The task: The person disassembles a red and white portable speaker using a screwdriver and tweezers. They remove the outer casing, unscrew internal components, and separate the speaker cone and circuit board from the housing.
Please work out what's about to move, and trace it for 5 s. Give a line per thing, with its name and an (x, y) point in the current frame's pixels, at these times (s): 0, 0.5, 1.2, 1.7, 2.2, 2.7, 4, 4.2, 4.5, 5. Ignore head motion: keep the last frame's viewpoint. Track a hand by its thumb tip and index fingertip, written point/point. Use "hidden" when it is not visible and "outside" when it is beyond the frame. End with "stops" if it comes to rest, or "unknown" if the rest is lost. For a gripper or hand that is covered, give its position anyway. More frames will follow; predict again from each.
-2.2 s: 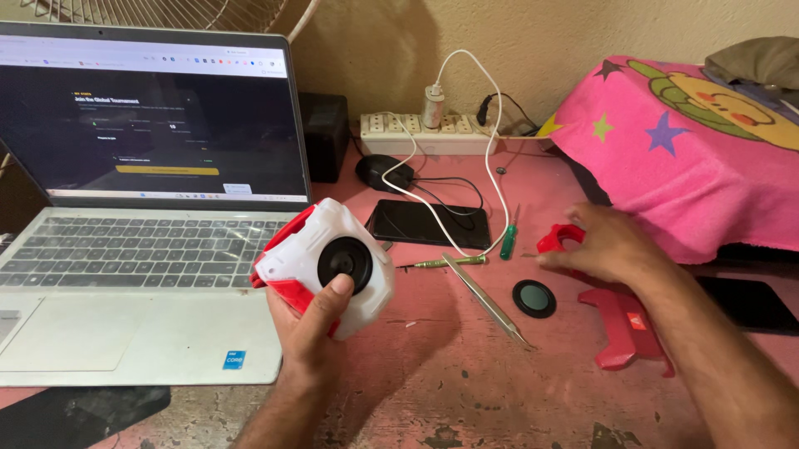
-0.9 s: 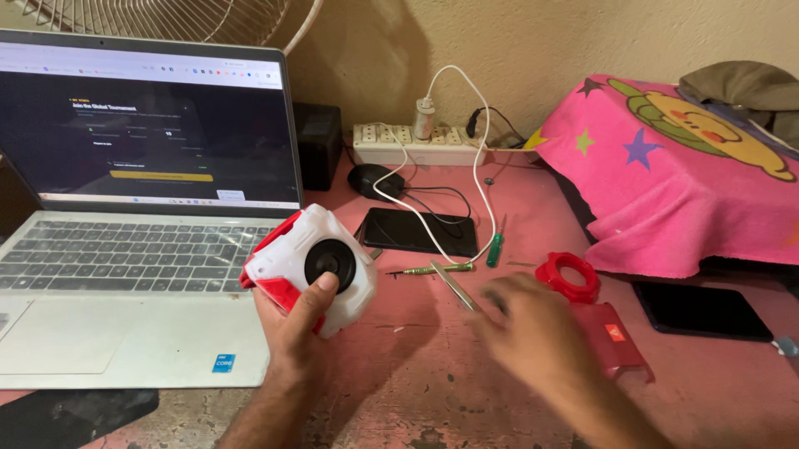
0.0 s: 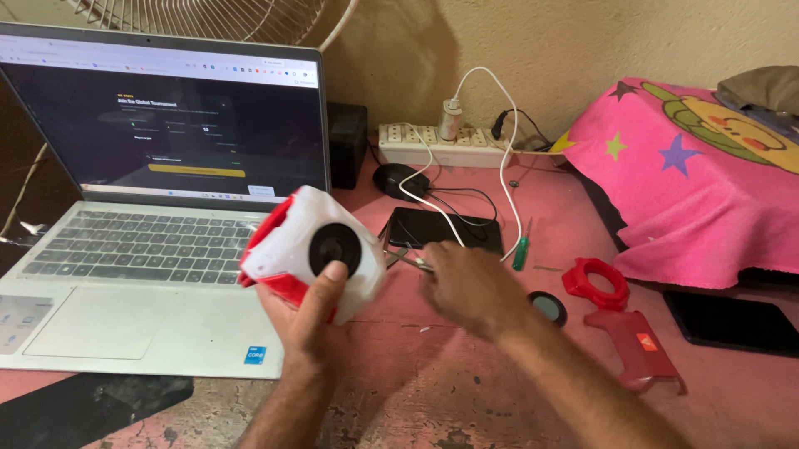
red and white portable speaker: (315, 256) (296, 256) (415, 279) (457, 351) (495, 406) (488, 393) (509, 377) (520, 383) (515, 373) (516, 374)
green-handled screwdriver: (522, 249) (522, 249) (552, 234) (574, 328) (625, 334) (541, 356) (559, 319) (583, 353) (609, 338) (631, 316)
silver tweezers: (412, 262) hidden hidden (364, 309) stops
left hand: (336, 270)/(299, 223) (312, 276)/(269, 223) (451, 319)/(391, 233) (443, 357)/(437, 298) (495, 403)/(487, 349) (491, 355)/(502, 338) (487, 423)/(509, 305) (495, 439)/(512, 292) (484, 425)/(495, 270) (478, 421)/(492, 270)
right hand: (426, 283)/(438, 274) (333, 291)/(342, 268) (542, 244)/(551, 223) (589, 329)/(584, 318) (612, 334)/(662, 285) (522, 359)/(539, 334) (554, 325)/(557, 296) (591, 363)/(583, 336) (639, 358)/(654, 324) (667, 312)/(679, 283)

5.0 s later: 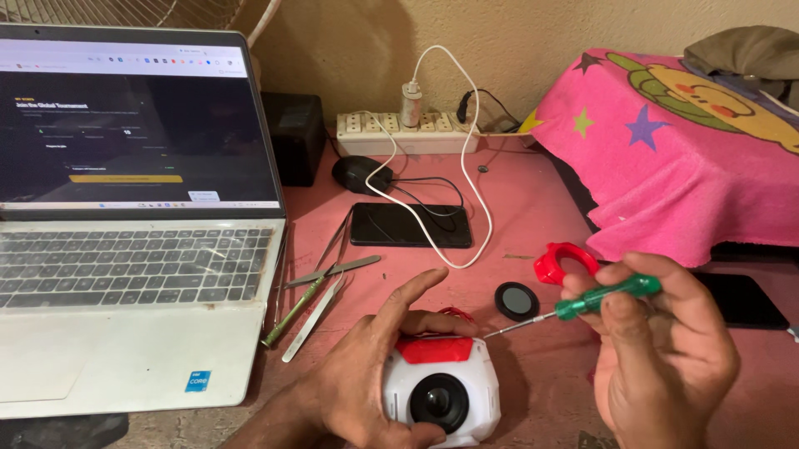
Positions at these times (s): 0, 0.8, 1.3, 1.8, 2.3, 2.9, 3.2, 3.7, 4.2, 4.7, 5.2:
red and white portable speaker: (441, 389) (439, 373) (460, 388) stops
green-handled screwdriver: (577, 307) (491, 308) (488, 316) (507, 317) (487, 308) (491, 359) (472, 351) (493, 406) (497, 309) (484, 319) (478, 323)
left hand: (426, 432)/(438, 268) (434, 357)/(438, 312) (443, 339)/(446, 311) (442, 356)/(460, 327) (437, 331)/(450, 297) (431, 374)/(444, 358) (430, 363)/(433, 346) (419, 419)/(419, 392) (398, 276)/(405, 272) (415, 296)/(411, 285) (444, 318)/(443, 306)
right hand: (614, 299)/(626, 267) (501, 311)/(512, 287) (488, 324)/(512, 292) (517, 319)/(543, 287) (480, 321)/(495, 304) (486, 385)/(506, 355) (485, 356)/(492, 370) (532, 413)/(524, 411) (494, 326)/(477, 305) (490, 337)/(473, 310) (489, 336)/(496, 311)

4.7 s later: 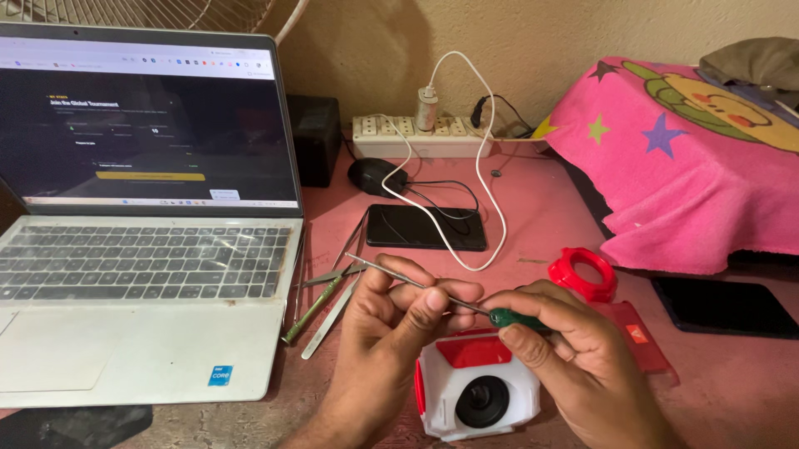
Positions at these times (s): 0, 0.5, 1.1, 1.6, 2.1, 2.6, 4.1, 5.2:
red and white portable speaker: (477, 385) (477, 385) (477, 385) (477, 385) (477, 385) (480, 386) (464, 359) (458, 359)
green-handled screwdriver: (506, 319) (499, 323) (517, 324) (510, 350) (505, 358) (669, 261) hidden (510, 279)
left hand: (439, 295)/(434, 284) (467, 317)/(464, 306) (453, 316)/(437, 308) (453, 363)/(471, 343) (475, 360)/(484, 344) outside/(482, 318) (464, 421)/(460, 309) (449, 419)/(455, 312)
right hand: (510, 338)/(493, 310) (508, 336)/(517, 312) (523, 339)/(534, 311) (519, 362)/(523, 345) (498, 364)/(513, 344) (721, 266)/(694, 267) (524, 279)/(506, 291) (510, 278)/(506, 256)

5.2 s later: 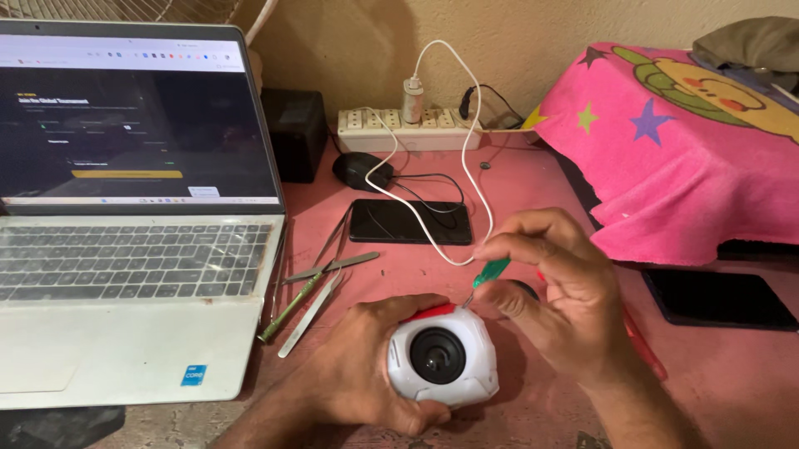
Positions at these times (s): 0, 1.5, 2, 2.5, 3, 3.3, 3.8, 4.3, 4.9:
green-handled screwdriver: (489, 273) (491, 292) (492, 301) (499, 295) (495, 285) (494, 292) (489, 289) (497, 279) (500, 295)
left hand: (429, 420)/(438, 308) (436, 417)/(451, 312) (435, 424)/(450, 315) (429, 440)/(414, 289) (418, 434)/(419, 294) (424, 434)/(427, 291) (430, 433)/(427, 284) (429, 423)/(430, 288) (419, 425)/(439, 288)
right hand: (490, 273)/(485, 249) (496, 308)/(481, 281) (505, 307)/(499, 290) (515, 301)/(504, 282) (510, 289)/(496, 268) (512, 302)/(496, 273) (500, 302)/(487, 280) (509, 290)/(494, 253) (506, 301)/(502, 276)

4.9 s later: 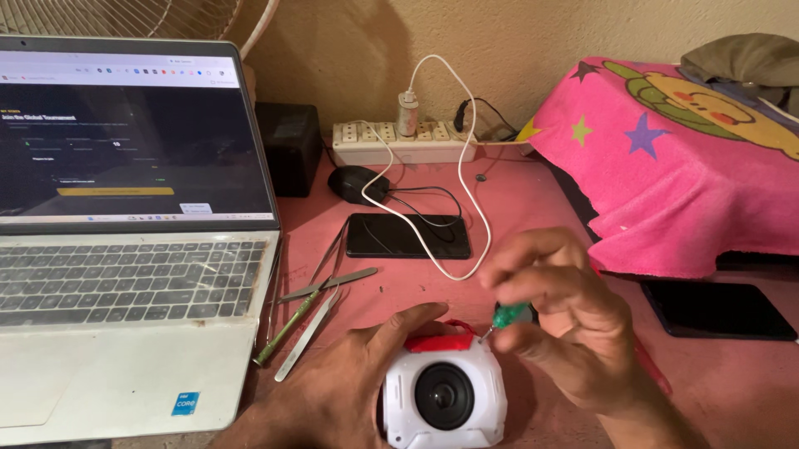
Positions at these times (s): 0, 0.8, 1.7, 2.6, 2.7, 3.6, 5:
red and white portable speaker: (444, 392) (456, 387) (438, 397) (432, 380) (434, 374) (453, 366) (443, 379)
green-handled screwdriver: (504, 317) (459, 331) hidden (424, 321) (421, 322) (420, 334) hidden
left hand: outside/(440, 307) (464, 429)/(426, 320) (461, 427)/(446, 315) (462, 414)/(397, 293) (459, 425)/(402, 289) (455, 434)/(418, 296) (448, 436)/(440, 332)
right hand: (511, 323)/(506, 297) (462, 341)/(468, 308) (418, 357)/(415, 331) (408, 323)/(402, 294) (409, 338)/(396, 303) (417, 327)/(405, 307) (391, 372)/(376, 326)

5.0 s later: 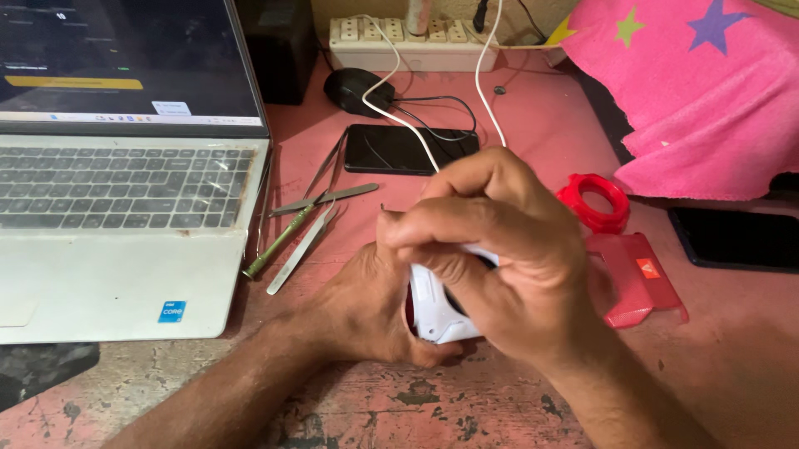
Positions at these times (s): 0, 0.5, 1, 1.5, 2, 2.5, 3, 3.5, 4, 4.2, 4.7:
red and white portable speaker: (449, 297) (464, 292) (468, 291) (460, 303) (447, 274) (441, 251) (432, 245) (435, 224) (452, 233) (458, 230) (487, 186)
green-handled screwdriver: hidden hidden (439, 241) (438, 257) (442, 271) (439, 264) (544, 207) (535, 290) (547, 280) (553, 276) (565, 265)
left hand: (452, 354)/(449, 248) (463, 356)/(427, 221) (415, 335)/(438, 236) (423, 334)/(437, 217) (433, 346)/(425, 214) (438, 333)/(416, 187) (436, 313)/(395, 188) (466, 313)/(405, 190) (383, 273)/(382, 180) (381, 271)/(390, 180) (382, 269)/(384, 175)
right hand: (392, 270)/(375, 216) (443, 266)/(430, 242) (457, 255)/(440, 226) (468, 268)/(445, 239) (467, 278)/(448, 252) (466, 255)/(451, 235) (586, 169)/(571, 133) (468, 237)/(445, 214) (461, 296)/(456, 168) (465, 293)/(460, 171) (512, 222)/(501, 157)

